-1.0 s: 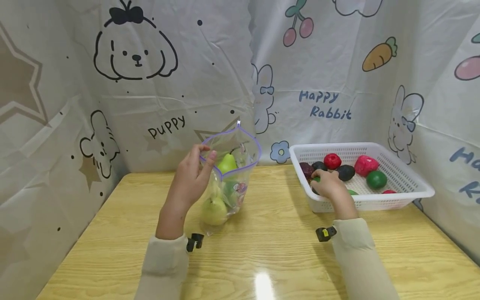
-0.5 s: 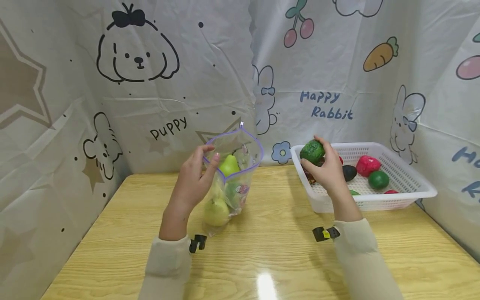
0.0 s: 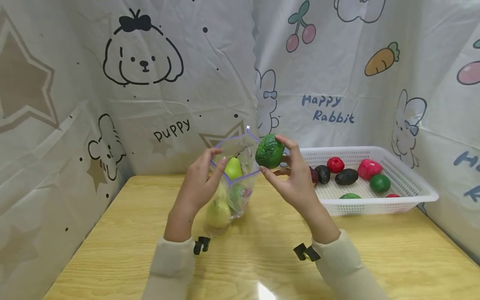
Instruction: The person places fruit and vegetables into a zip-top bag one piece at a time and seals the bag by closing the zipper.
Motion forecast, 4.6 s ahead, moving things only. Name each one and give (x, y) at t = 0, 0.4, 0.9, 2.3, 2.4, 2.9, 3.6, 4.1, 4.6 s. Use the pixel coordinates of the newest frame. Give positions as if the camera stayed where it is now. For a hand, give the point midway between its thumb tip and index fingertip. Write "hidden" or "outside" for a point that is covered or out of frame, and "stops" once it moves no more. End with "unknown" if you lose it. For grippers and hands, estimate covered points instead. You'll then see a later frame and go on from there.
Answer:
green avocado: (269, 152) (254, 156) (229, 196) stops
green avocado: (349, 197) (349, 197) (349, 197) (349, 197) (349, 197) (331, 196) (324, 193) (325, 188) (327, 170)
right hand: (263, 153) (250, 160) (249, 166) (326, 176) (332, 182) (320, 187) (315, 188) (314, 186) (318, 167)

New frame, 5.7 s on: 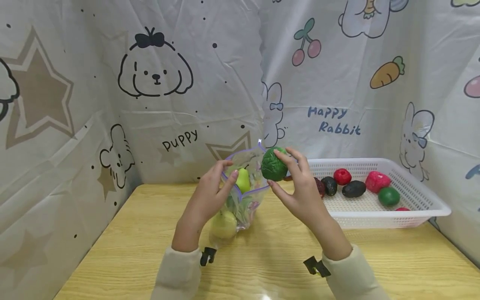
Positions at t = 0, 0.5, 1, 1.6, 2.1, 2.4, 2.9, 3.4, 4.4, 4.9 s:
green avocado: (275, 164) (271, 161) (237, 199) stops
left hand: (231, 167) (231, 167) (231, 167) (232, 165) (219, 162) (220, 166) (215, 164) (213, 170) (210, 160) (208, 162)
right hand: (266, 166) (264, 165) (265, 170) (266, 175) (265, 186) (270, 182) (269, 175) (264, 175) stops

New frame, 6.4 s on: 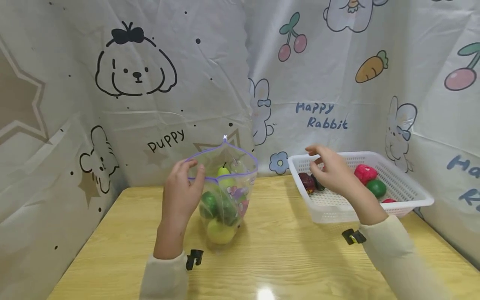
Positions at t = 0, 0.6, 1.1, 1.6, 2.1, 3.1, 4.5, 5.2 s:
dark purple-red fruit: (307, 182) (307, 182) (308, 183) (312, 182) (288, 141) (222, 160) (216, 179) (216, 179)
left hand: (197, 164) (194, 165) (194, 166) (193, 164) (195, 160) (198, 161) (183, 158) (191, 160)
right hand: (302, 157) (299, 170) (295, 188) (300, 187) (276, 146) (218, 156) (223, 158) (228, 161)

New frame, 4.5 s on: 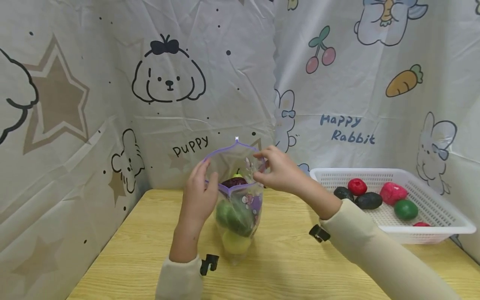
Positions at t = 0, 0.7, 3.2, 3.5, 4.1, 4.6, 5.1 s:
clear zip-top bag with purple zipper: (239, 202) (243, 202) stops
round red fruit: (421, 225) (421, 225) hidden (382, 201) (333, 174) (276, 156) (257, 164)
left hand: (210, 164) (218, 166) (226, 168) stops

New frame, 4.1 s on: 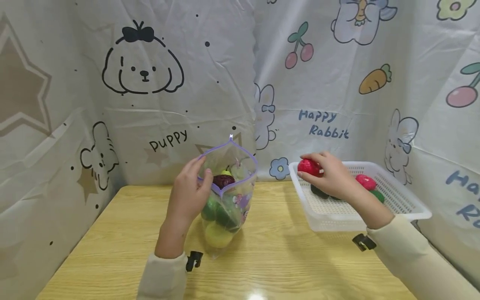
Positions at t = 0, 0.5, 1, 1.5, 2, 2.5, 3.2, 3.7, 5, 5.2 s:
clear zip-top bag with purple zipper: (226, 197) (227, 197) (225, 197) (225, 197) (225, 197) (221, 197) (218, 197) (214, 201) (219, 200) (221, 199)
round red fruit: (309, 168) (253, 151) (235, 159) (213, 194) stops
left hand: (204, 162) (205, 163) (205, 164) (205, 163) (205, 163) (198, 163) (186, 163) (176, 164) (193, 162) (195, 162)
right hand: (293, 167) (241, 153) (225, 159) (224, 159) (239, 159) (233, 160) (225, 161) (222, 160) (237, 160) (236, 160)

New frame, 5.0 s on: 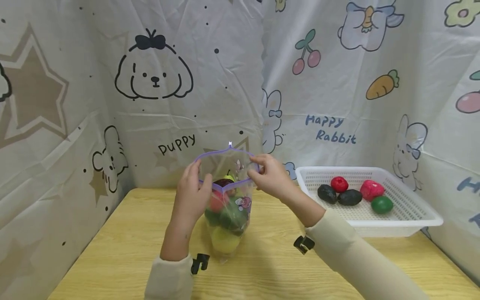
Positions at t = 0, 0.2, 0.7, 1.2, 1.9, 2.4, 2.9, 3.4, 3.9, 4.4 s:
round red fruit: (339, 184) (339, 184) (339, 184) (339, 184) (339, 184) (335, 187) (331, 189) (321, 157) (263, 147) (239, 158)
right hand: (245, 164) (244, 163) (277, 158) (323, 185) (330, 173) unknown

